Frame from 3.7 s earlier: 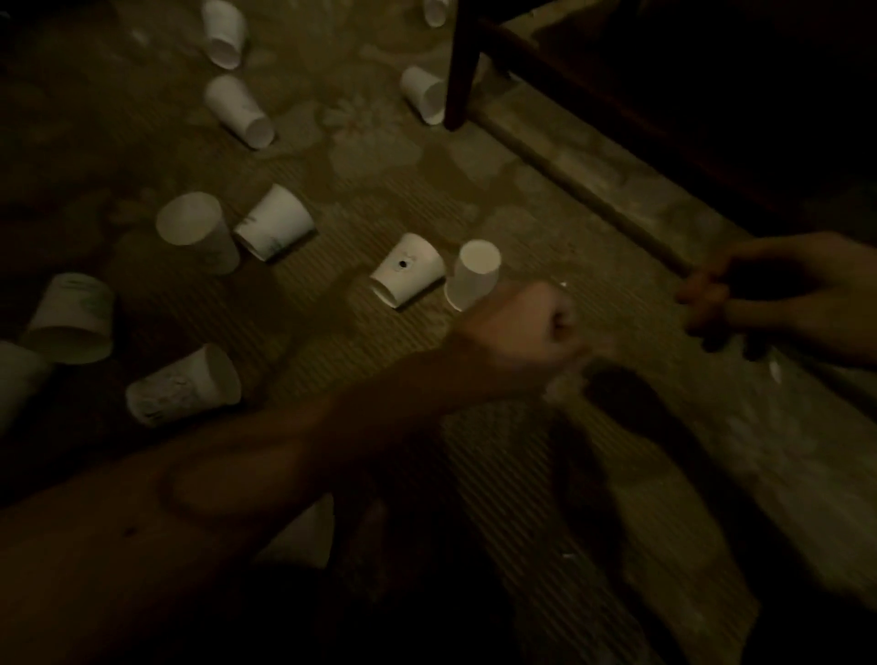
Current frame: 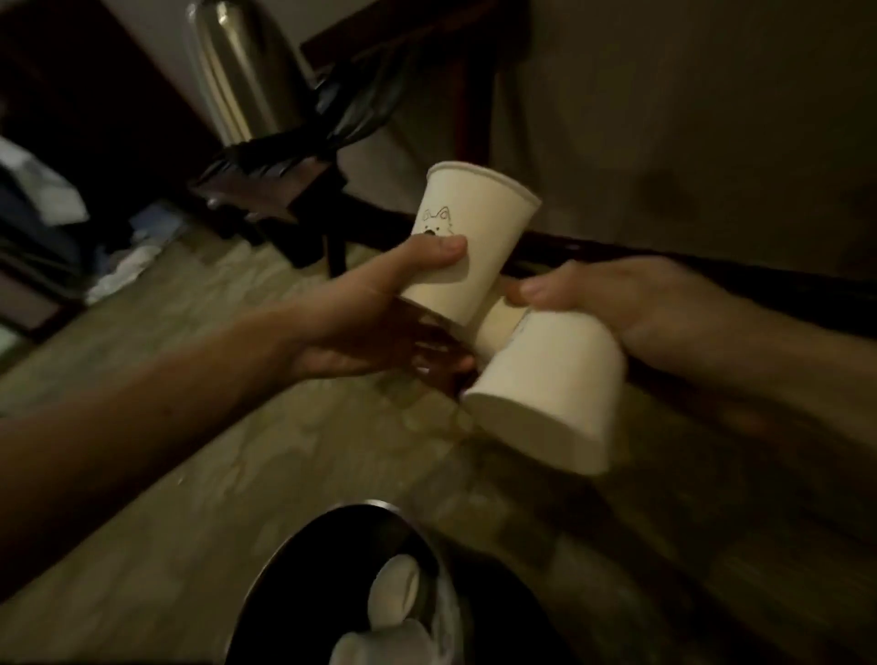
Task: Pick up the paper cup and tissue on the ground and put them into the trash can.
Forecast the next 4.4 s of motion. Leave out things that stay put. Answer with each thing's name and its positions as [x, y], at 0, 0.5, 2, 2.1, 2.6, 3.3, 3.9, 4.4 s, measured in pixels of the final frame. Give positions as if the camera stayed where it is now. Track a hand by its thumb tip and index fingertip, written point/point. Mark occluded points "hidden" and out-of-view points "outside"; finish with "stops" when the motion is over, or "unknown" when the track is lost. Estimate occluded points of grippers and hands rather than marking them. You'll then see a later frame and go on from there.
paper cup with dog drawing: [469, 240] [294, 509] hidden hidden hidden hidden hidden hidden
white paper cup: [491, 324] [330, 589] hidden hidden hidden hidden hidden hidden
white paper cup: [551, 387] [380, 654] hidden hidden hidden hidden hidden hidden
left hand: [492, 259]/[506, 278] [274, 522]/[303, 531] [689, 327]/[648, 363] [815, 364]/[767, 386] outside unknown
right hand: [489, 294]/[488, 319] outside/[326, 584] [796, 444]/[785, 394] outside outside outside unknown

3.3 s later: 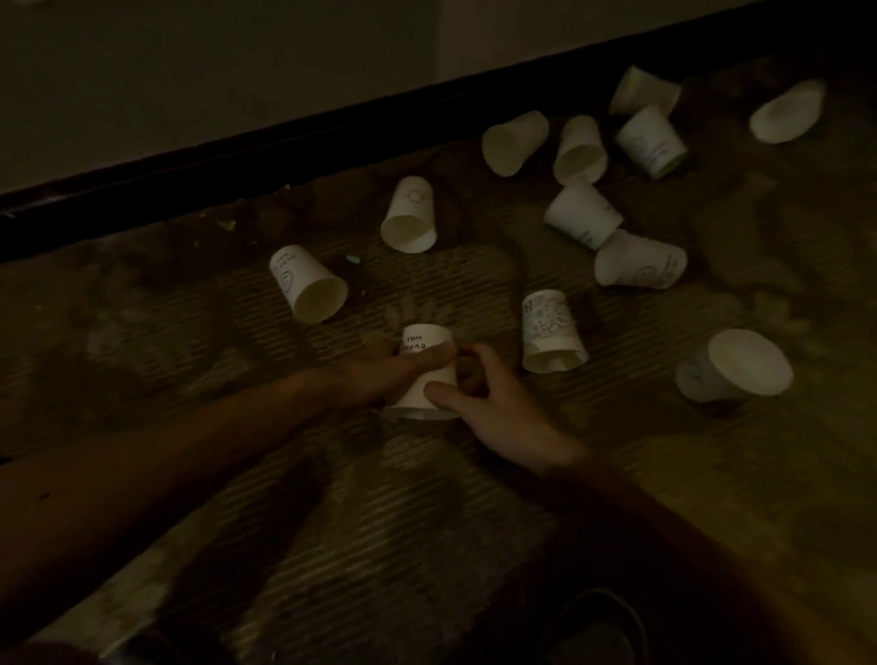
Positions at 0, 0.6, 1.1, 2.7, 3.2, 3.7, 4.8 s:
smiley paper cup: [425, 373] [458, 379] [452, 421] [552, 421] [415, 305] hidden outside
doodle-patterned paper cup: [551, 330] [540, 328] [526, 379] [593, 357] [453, 205] outside outside
paper cup with small drawing: [736, 366] [736, 366] [736, 366] [614, 354] [467, 300] outside outside
left hand: [456, 343]/[438, 358] [485, 339]/[458, 319] [532, 342]/[492, 335] [603, 335]/[602, 345] [420, 169]/[446, 189] unknown
right hand: [422, 381]/[445, 346] [521, 338]/[547, 296] [530, 369]/[536, 340] [661, 317]/[637, 329] [521, 249]/[480, 269] outside outside

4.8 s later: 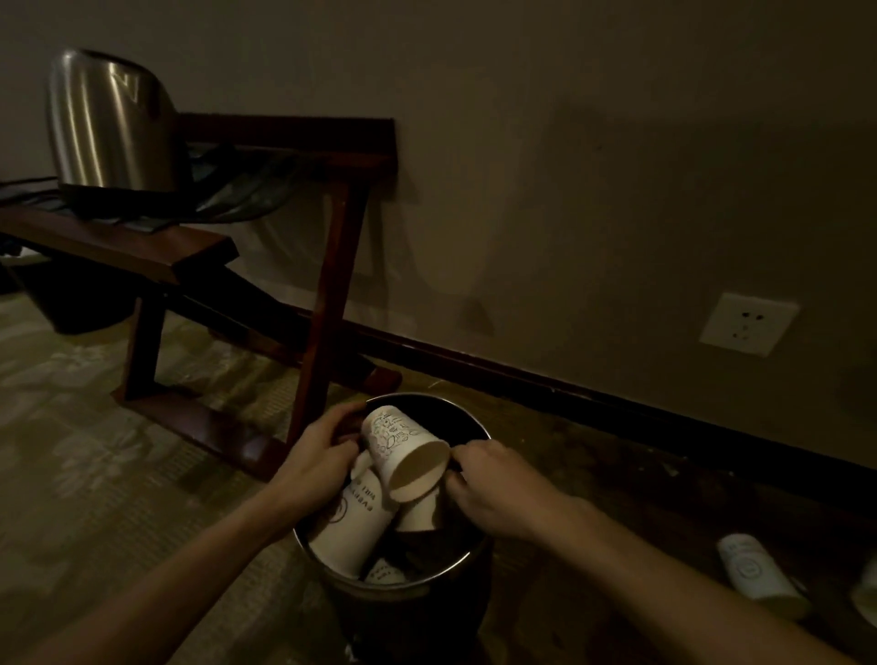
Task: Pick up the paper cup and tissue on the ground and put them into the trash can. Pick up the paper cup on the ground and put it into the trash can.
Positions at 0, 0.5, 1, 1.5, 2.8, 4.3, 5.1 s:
paper cup with small drawing: [422, 510] [446, 514] hidden hidden hidden hidden hidden
smiley paper cup: [758, 573] [758, 573] [754, 578] [738, 576] [668, 592] hidden outside
left hand: [363, 452]/[376, 405] [568, 382]/[563, 422] [701, 495]/[699, 522] [734, 561]/[728, 578] [700, 523]/[687, 541] outside outside
right hand: [441, 468]/[442, 469] [563, 438]/[578, 446] [742, 544]/[749, 533] [732, 579]/[761, 552] [768, 577]/[771, 576] outside outside

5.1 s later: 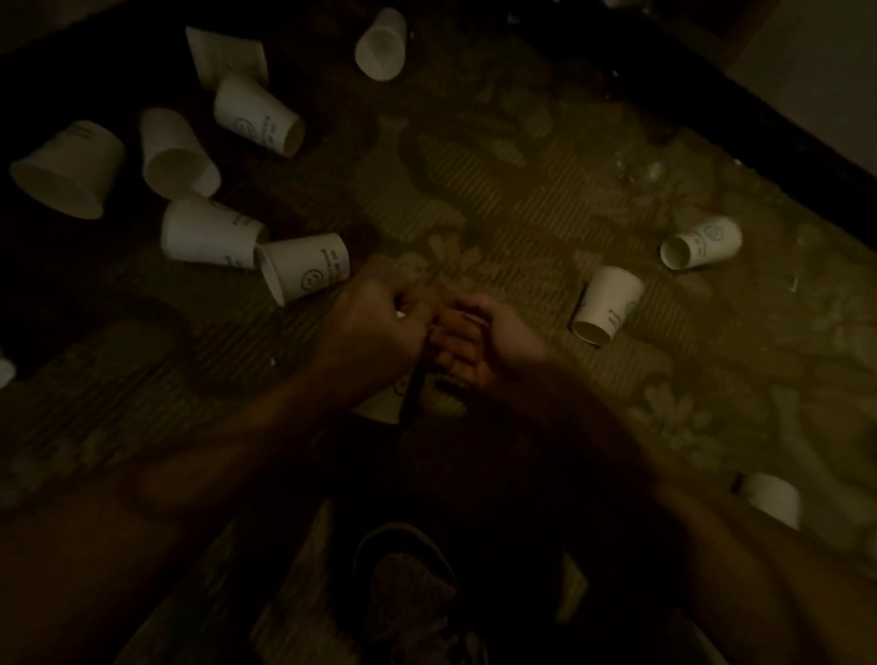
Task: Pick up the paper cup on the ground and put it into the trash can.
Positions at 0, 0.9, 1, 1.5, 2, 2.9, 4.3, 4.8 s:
smiley paper cup: [391, 391] [403, 373] [398, 369] [360, 360] [278, 417] [68, 443] hidden hidden
smiley paper cup: [607, 304] [577, 275] [568, 269] [426, 284] [340, 317] [161, 333] hidden hidden
smiley paper cup: [304, 267] [304, 267] [304, 267] [304, 267] [304, 267] [282, 307] hidden hidden
left hand: [432, 287]/[411, 318] [439, 303]/[419, 324] [437, 297]/[416, 318] [414, 279]/[414, 295] [315, 312]/[326, 326] [178, 339]/[143, 358] unknown
right hand: [451, 301]/[429, 309] [549, 283]/[597, 262] [538, 281]/[583, 255] [435, 253]/[429, 270] [342, 275]/[335, 304] [281, 305]/[268, 262] unknown

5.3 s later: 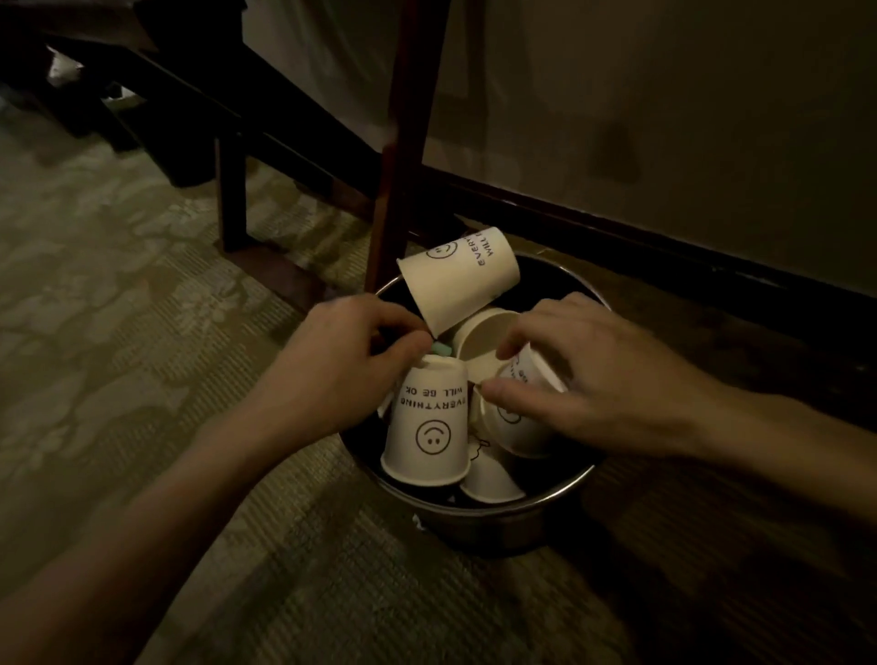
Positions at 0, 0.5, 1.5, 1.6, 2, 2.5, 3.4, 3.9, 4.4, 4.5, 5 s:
smiley paper cup: [525, 402] [557, 429] stops
left hand: [429, 324]/[433, 323] [821, 306]/[729, 323] outside outside outside outside outside outside outside outside outside
right hand: [480, 381]/[492, 354] outside/[868, 427] outside outside outside outside outside outside outside outside outside

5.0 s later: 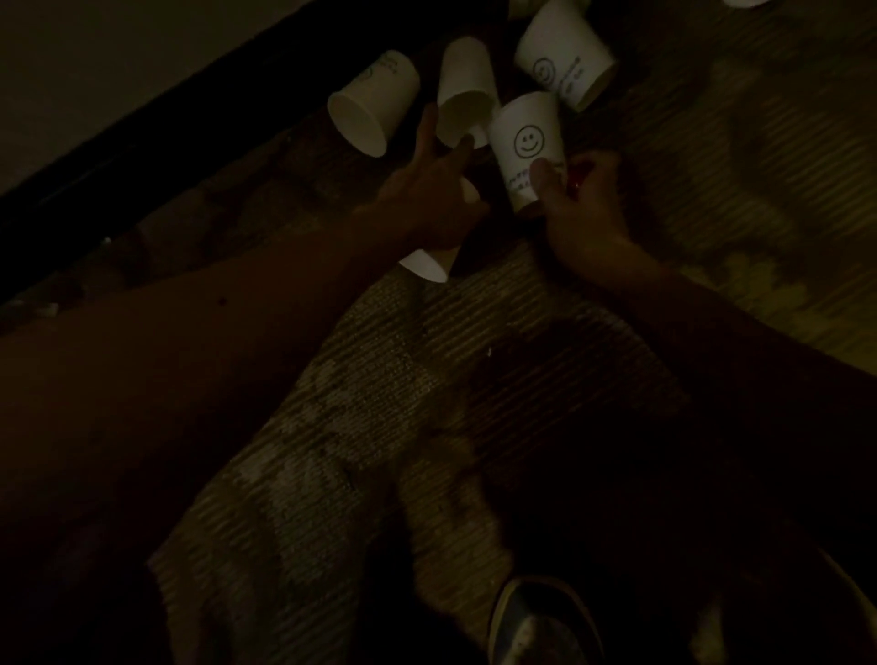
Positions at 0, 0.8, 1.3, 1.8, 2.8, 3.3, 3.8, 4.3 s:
paper cup with small drawing: [438, 240] [349, 237] outside hidden outside hidden hidden hidden
smiley paper cup: [529, 151] [498, 161] [116, 314] hidden hidden hidden hidden hidden
white paper cup: [466, 91] [407, 123] [28, 378] hidden outside outside stops
small red wrapper: [575, 178] [560, 189] [12, 447] hidden hidden hidden hidden hidden
left hand: [488, 204]/[467, 128] [418, 189]/[384, 112] [29, 465]/[5, 383] unknown
right hand: [536, 163]/[570, 159] [521, 163]/[549, 163] [187, 291]/[235, 256] unknown

